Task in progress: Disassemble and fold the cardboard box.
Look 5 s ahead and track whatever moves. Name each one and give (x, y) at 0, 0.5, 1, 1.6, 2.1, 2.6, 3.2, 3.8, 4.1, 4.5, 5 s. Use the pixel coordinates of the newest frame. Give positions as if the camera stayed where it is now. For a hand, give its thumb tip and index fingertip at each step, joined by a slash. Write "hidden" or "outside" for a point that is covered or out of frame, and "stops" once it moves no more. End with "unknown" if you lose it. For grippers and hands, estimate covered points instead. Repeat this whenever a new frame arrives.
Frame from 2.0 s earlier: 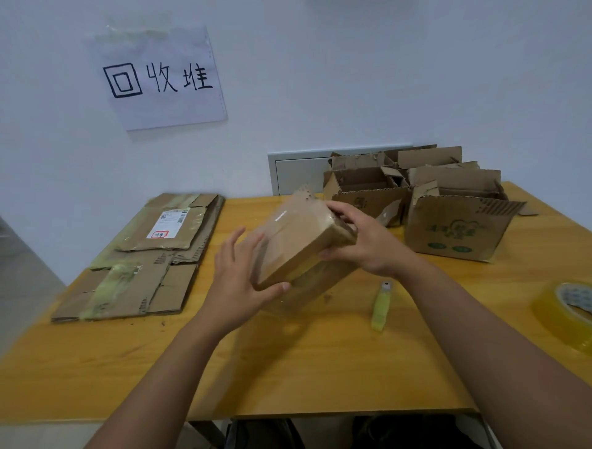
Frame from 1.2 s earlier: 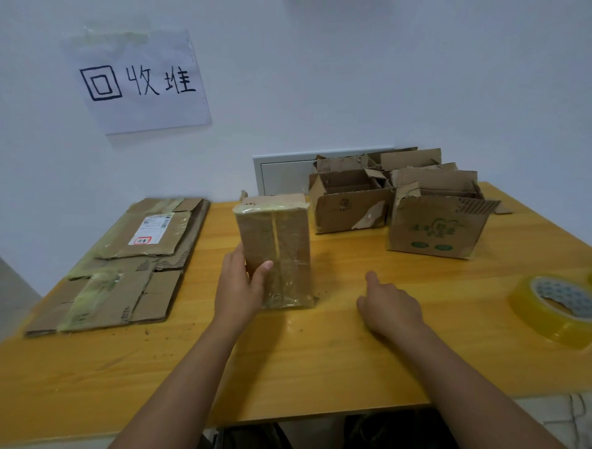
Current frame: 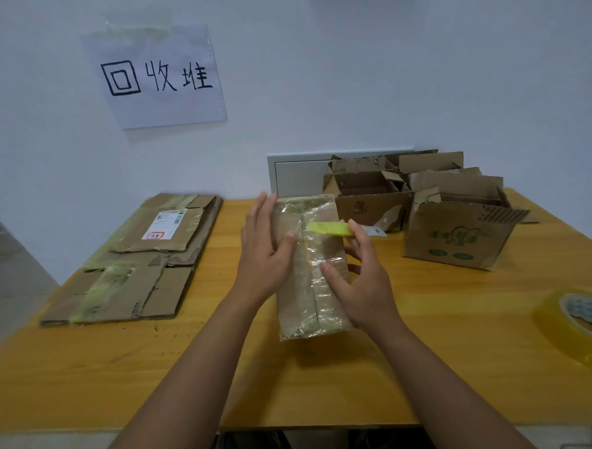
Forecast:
small taped cardboard box: (312, 267) (315, 270) (314, 273) (312, 274) (311, 272) (309, 266) (311, 264) (314, 258) (312, 250) (310, 250) (292, 260)
yellow utility knife: (344, 229) (341, 245) (323, 239) (318, 244) (317, 256) (318, 268) (324, 253) (336, 288) (342, 279) (343, 268) (333, 264)
left hand: (293, 231)/(273, 196) (297, 238)/(278, 202) (303, 239)/(286, 203) (303, 239)/(295, 208) (301, 237)/(292, 207) (296, 235)/(288, 205) (306, 260)/(300, 224) (304, 251)/(290, 221) (331, 291)/(320, 255) (332, 301)/(312, 266) (323, 293)/(302, 276)
right hand: (321, 265)/(348, 220) (310, 255)/(332, 230) (318, 241)/(321, 218) (314, 244)/(317, 218) (314, 254)/(314, 233) (317, 267)/(314, 250) (320, 254)/(322, 245) (333, 286)/(332, 274) (338, 280)/(337, 268) (337, 268)/(331, 256) (328, 267)/(321, 261)

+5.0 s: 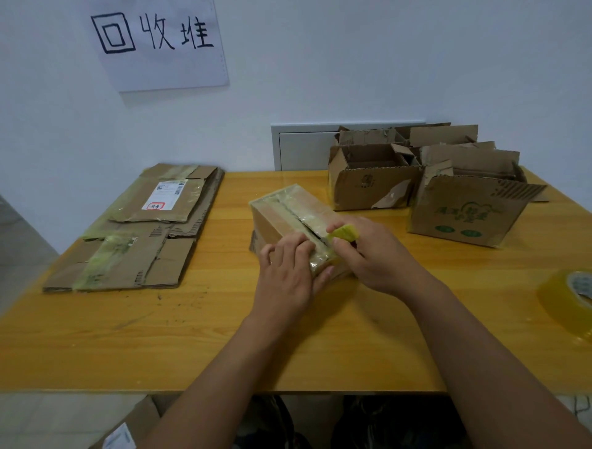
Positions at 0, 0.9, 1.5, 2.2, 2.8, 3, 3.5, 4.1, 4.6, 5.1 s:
small taped cardboard box: (298, 231) (317, 241) (279, 264) (277, 260) (280, 259) (282, 260) (279, 263) (280, 264) (278, 263) (275, 264)
yellow utility knife: (342, 233) (405, 261) (350, 246) (346, 253) (369, 263) (359, 266) (357, 268) (353, 283) (357, 255) (355, 258)
left hand: (329, 264)/(308, 248) (343, 268)/(319, 254) (329, 276)/(316, 261) (324, 259)/(314, 255) (316, 252)/(313, 252) (316, 250)/(314, 252) (315, 248)/(317, 249) (313, 244)/(317, 248) (317, 250)/(318, 249) (315, 255)/(327, 235)
right hand: (335, 238)/(327, 232) (395, 263)/(381, 260) (346, 249)/(340, 224) (342, 257)/(341, 230) (356, 259)/(359, 254) (346, 264)/(350, 257) (344, 266)/(344, 262) (340, 280)/(340, 277) (345, 252)/(342, 236) (344, 257)/(343, 235)

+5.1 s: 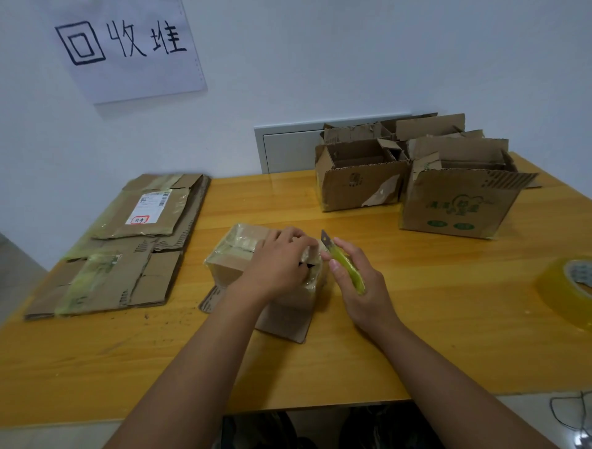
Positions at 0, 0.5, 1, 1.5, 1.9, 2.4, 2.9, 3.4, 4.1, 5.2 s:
small taped cardboard box: (264, 273) (267, 273) (268, 271) (267, 272) (268, 273) (268, 272) (280, 265) (281, 274) (279, 267) (284, 267)
yellow utility knife: (344, 263) (369, 256) (353, 257) (348, 253) (351, 251) (375, 232) (359, 239) (360, 259) (342, 248) (369, 244)
left hand: (305, 261)/(316, 239) (307, 251)/(315, 236) (305, 250)/(316, 235) (306, 249)/(316, 235) (307, 246)/(317, 235) (307, 244)/(312, 233) (294, 243)/(282, 238) (311, 257)/(281, 225) (316, 275)/(316, 244) (335, 279)/(321, 246)
right hand: (333, 263)/(331, 239) (357, 251)/(355, 246) (348, 254)/(341, 259) (342, 249)/(334, 259) (347, 246)/(343, 252) (372, 226)/(367, 227) (350, 234)/(345, 220) (347, 253)/(343, 236) (330, 256)/(323, 237) (367, 241)/(359, 235)

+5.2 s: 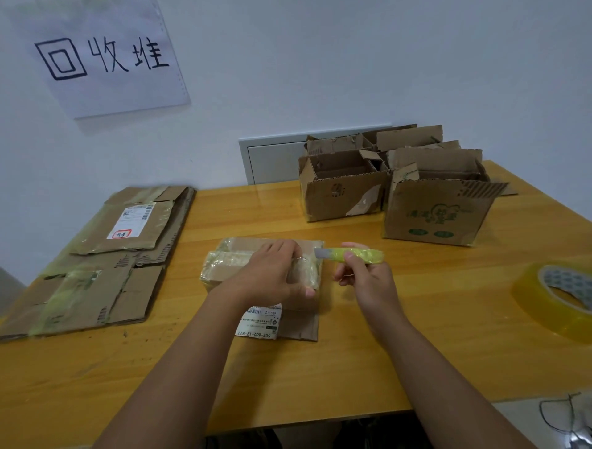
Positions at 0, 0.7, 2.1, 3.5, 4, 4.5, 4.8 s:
yellow utility knife: (350, 255) (348, 266) (337, 280) (345, 253) (346, 244) (354, 225) (326, 245)
left hand: (316, 291)/(302, 257) (316, 293)/(302, 257) (287, 293)/(284, 277) (296, 254)/(302, 235) (297, 254)/(302, 237) (293, 249)/(293, 239) (285, 239)/(270, 225)
right hand: (348, 252)/(339, 246) (341, 262)/(334, 260) (333, 277)/(325, 261) (348, 250)/(341, 245) (345, 243)/(340, 239) (346, 228)/(342, 212) (319, 245)/(313, 226)

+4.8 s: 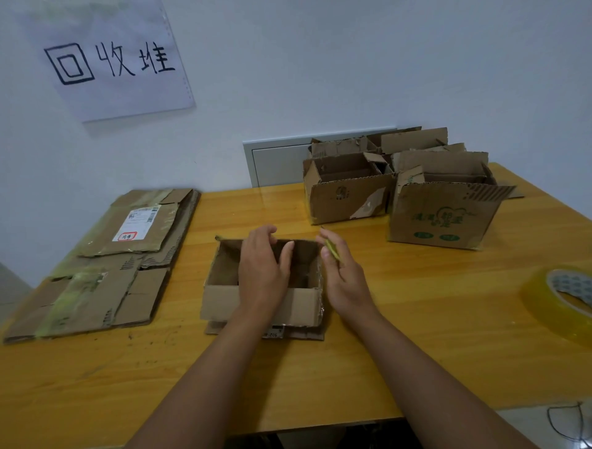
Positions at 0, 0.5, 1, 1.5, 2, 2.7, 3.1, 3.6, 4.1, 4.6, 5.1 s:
small taped cardboard box: (265, 284) (263, 285) (261, 280) (249, 280) (250, 272) (244, 263) (250, 263) (251, 293) (248, 295) (248, 302) (249, 306)
yellow utility knife: (331, 248) (345, 280) hidden hidden hidden hidden (341, 297) stops
left hand: (289, 242)/(275, 228) (300, 258)/(292, 232) (277, 245)/(284, 242) (228, 277)/(182, 237) (220, 260)/(183, 222) (208, 263)/(185, 220) (204, 297)/(212, 254) (221, 304)/(226, 294) (252, 298)/(235, 275) (248, 294)/(248, 280) (260, 287)/(255, 260)
right hand: (324, 248)/(318, 229) (348, 286)/(339, 261) (306, 263)/(315, 246) (304, 257)/(306, 242) (295, 250)/(320, 226) (308, 241)/(302, 229) (341, 225)/(325, 223) (318, 279)/(320, 265) (297, 287)/(307, 274) (259, 293)/(267, 262) (259, 327)/(268, 279)

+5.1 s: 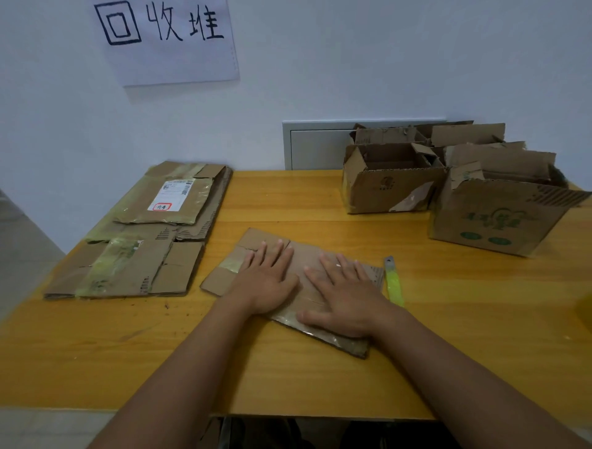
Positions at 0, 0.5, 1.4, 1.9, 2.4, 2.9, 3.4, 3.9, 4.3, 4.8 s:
small taped cardboard box: (294, 290) (309, 284) (304, 296) (221, 219) (178, 192) (177, 198) (175, 198) (169, 198) stops
left hand: (297, 272)/(292, 244) (312, 270)/(297, 245) (314, 291)/(271, 251) (209, 258)/(183, 219) (141, 219)/(146, 202) (176, 215)/(174, 202) (194, 218)/(174, 204) (319, 224)/(310, 197) (374, 213)/(344, 181) (366, 191)/(351, 182)
right hand: (298, 311)/(305, 264) (308, 298)/(323, 263) (334, 281)/(328, 241) (256, 227)/(263, 189) (176, 212)/(193, 178) (184, 216)/(191, 203) (216, 229)/(217, 206) (351, 248)/(353, 219) (395, 258)/(400, 240) (394, 257)/(399, 242)

